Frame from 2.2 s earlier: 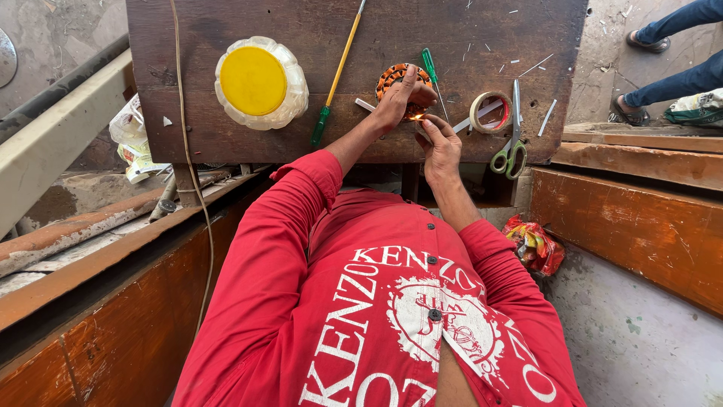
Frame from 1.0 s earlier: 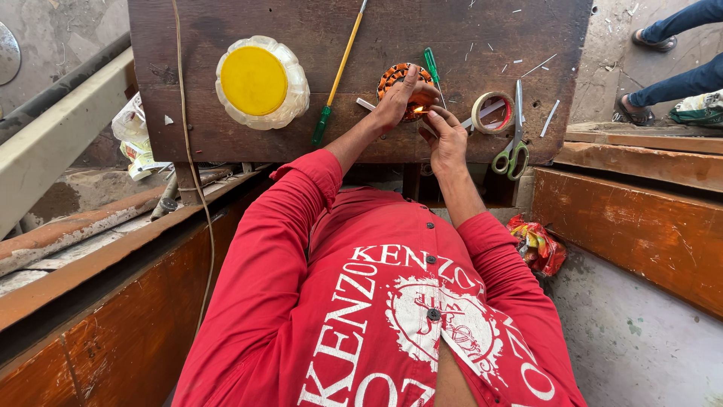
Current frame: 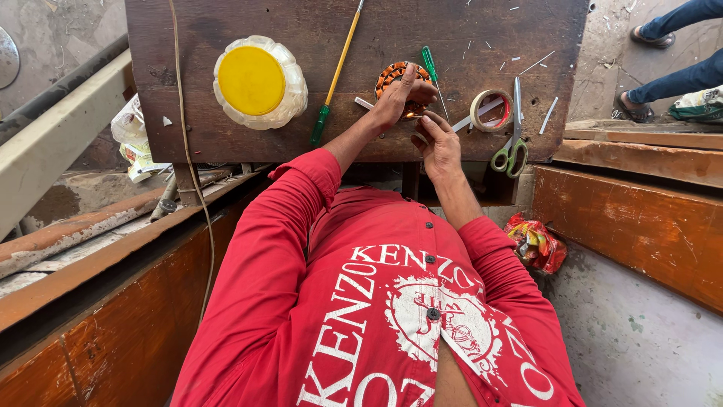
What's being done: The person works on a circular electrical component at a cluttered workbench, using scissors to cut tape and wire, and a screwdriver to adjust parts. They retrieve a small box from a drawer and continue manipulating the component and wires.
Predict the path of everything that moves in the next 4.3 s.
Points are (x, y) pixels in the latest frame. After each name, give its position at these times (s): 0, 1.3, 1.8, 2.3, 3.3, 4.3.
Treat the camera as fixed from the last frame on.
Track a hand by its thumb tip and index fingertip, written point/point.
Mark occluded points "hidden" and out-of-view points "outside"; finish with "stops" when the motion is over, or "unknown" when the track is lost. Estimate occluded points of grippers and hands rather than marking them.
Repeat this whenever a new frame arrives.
left hand: (407, 69)/(435, 92) (408, 68)/(435, 92) (375, 78)/(401, 85) (333, 141)/(359, 154) (334, 260)/(317, 260) (202, 406)/outside
right hand: (426, 120)/(427, 114) (430, 126)/(430, 121) (617, 102)/(617, 87) (468, 239)/(479, 243) (441, 189)/(438, 182) (442, 204)/(442, 195)

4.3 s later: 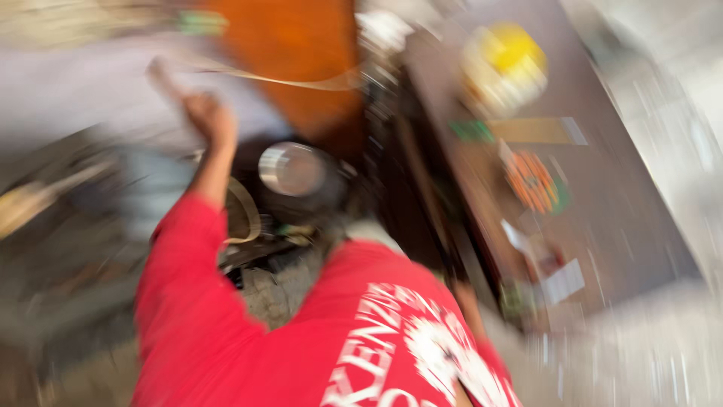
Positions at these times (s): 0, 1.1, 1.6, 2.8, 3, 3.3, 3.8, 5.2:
copper-wound circular stator: (531, 181) (542, 186) (545, 219) (547, 253) (547, 253) (547, 253) (548, 253) (538, 254)
roll of tape: (547, 258) (558, 244) (562, 237) hidden hidden hidden hidden hidden
green-handled scissors: (535, 296) (535, 296) (551, 295) (570, 285) stops
left hand: (221, 88)/(173, 64) (548, 183)/(567, 164) (564, 210)/(571, 209) (512, 257)/(527, 260) (499, 254)/(506, 251) (489, 232)/(518, 221) (512, 255)/(549, 253) (519, 272)/(530, 271)
right hand: (443, 267)/(446, 268) (528, 252)/(534, 253) (532, 275)/(546, 278) (504, 295)/(512, 298) (521, 266)/(539, 271) (509, 287)/(508, 289) (524, 272)/(551, 274) (527, 276)/(530, 280)

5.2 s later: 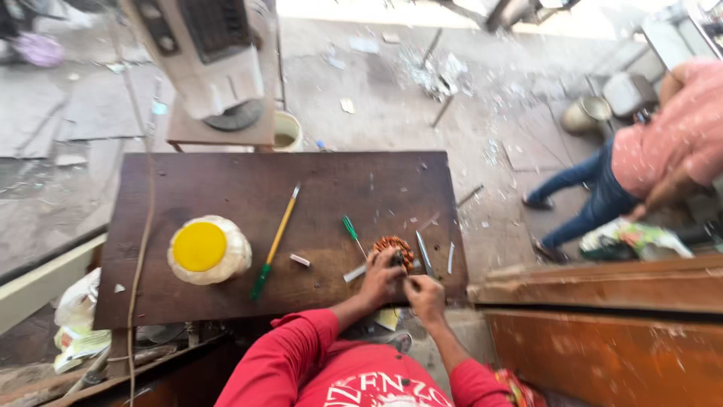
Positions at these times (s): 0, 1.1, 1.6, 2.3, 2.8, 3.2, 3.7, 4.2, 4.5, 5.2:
left hand: (402, 280)/(404, 271) (410, 283)/(412, 271) (394, 266)/(394, 264) (376, 274)/(374, 268) (368, 289)/(368, 270) (391, 284)/(396, 270) (337, 243)/(343, 241) (338, 339)/(338, 336) (336, 354)/(335, 350) (378, 402)/(367, 388)
right hand: (408, 275)/(411, 272) (404, 261)/(407, 256) unknown

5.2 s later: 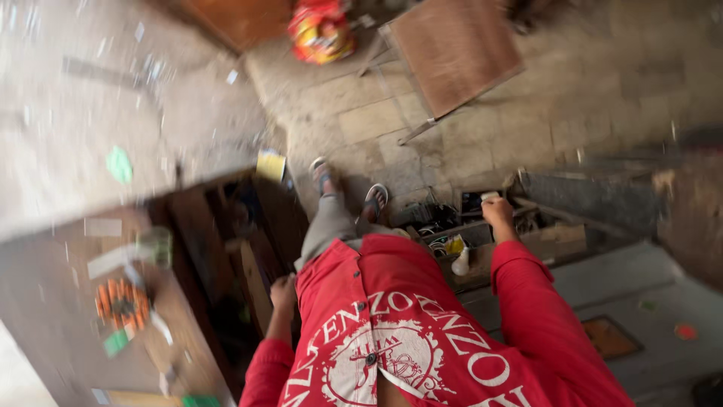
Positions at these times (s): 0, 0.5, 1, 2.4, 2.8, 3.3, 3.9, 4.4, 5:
wood-topped stool with metal legs: (455, 51) (455, 51) (489, 43) (678, 77) stops
left hand: (294, 259)/(290, 263) outside (564, 80)/(582, 27) outside outside outside outside outside outside
right hand: (472, 190)/(477, 191) (421, 205)/(414, 215) (521, 236)/(511, 239) outside outside outside outside outside outside

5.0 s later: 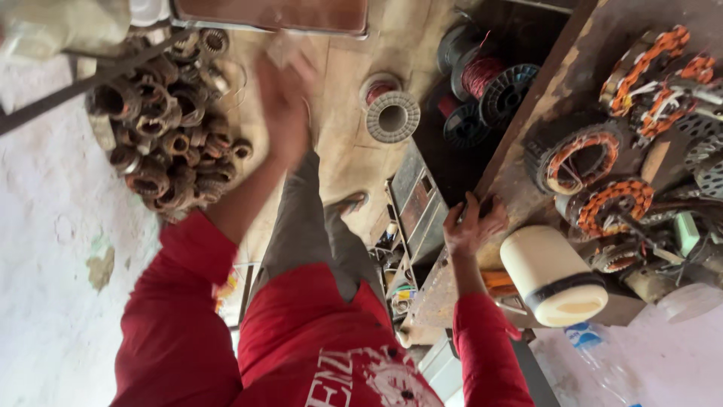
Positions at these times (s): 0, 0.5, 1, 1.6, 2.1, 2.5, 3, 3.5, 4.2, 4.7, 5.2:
large black spool of red wire: hidden hidden outside outside (324, 71) (404, 366) outside outside outside outside outside
small white spool of wire: (387, 110) (394, 97) (449, 151) hidden hidden hidden hidden hidden hidden hidden hidden
wood-topped stool with metal legs: (239, 296) hidden hidden hidden hidden hidden hidden (255, 364) (253, 369) stops
left hand: (310, 89)/(298, 62) (388, 108)/(371, 87) (443, 159)/(442, 149) (381, 111)/(374, 106) (312, 152)/(297, 114) (415, 400)/(406, 395) outside outside outside outside outside
right hand: (462, 205)/(470, 195) (465, 201)/(469, 196) (465, 198)/(471, 192) (470, 209)/(474, 199) (457, 228)/(478, 213) (362, 331)/(375, 314) (366, 404)/(360, 399) outside outside outside outside

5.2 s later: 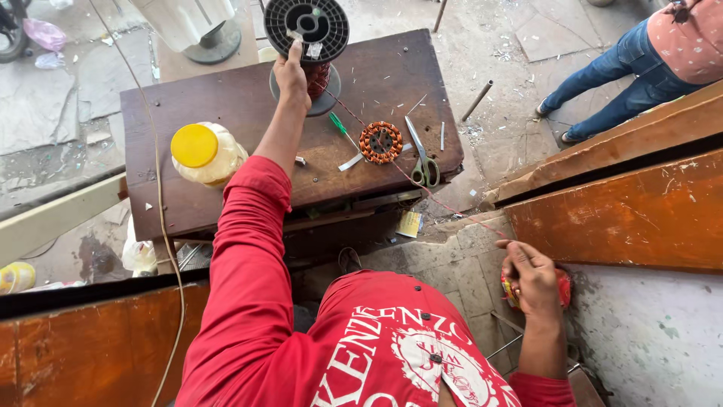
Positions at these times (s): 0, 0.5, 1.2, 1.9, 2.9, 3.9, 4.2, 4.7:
large black spool of red wire: (306, 54) (291, 56) (315, 91) stops
left hand: (295, 43)/(300, 42) (284, 60)/(291, 69) (437, 208)/(435, 204) (453, 207)/(454, 208) (437, 185)/(442, 179) (439, 196)/(434, 193) (389, 179)/(403, 179) (340, 218)/(349, 216)
right hand: (514, 247)/(502, 245) (477, 223)/(465, 215) (459, 205)/(456, 196) (475, 192)/(474, 186) (440, 191)/(439, 185) (445, 171)/(447, 168) (432, 210)/(433, 207) (427, 175)/(434, 159)

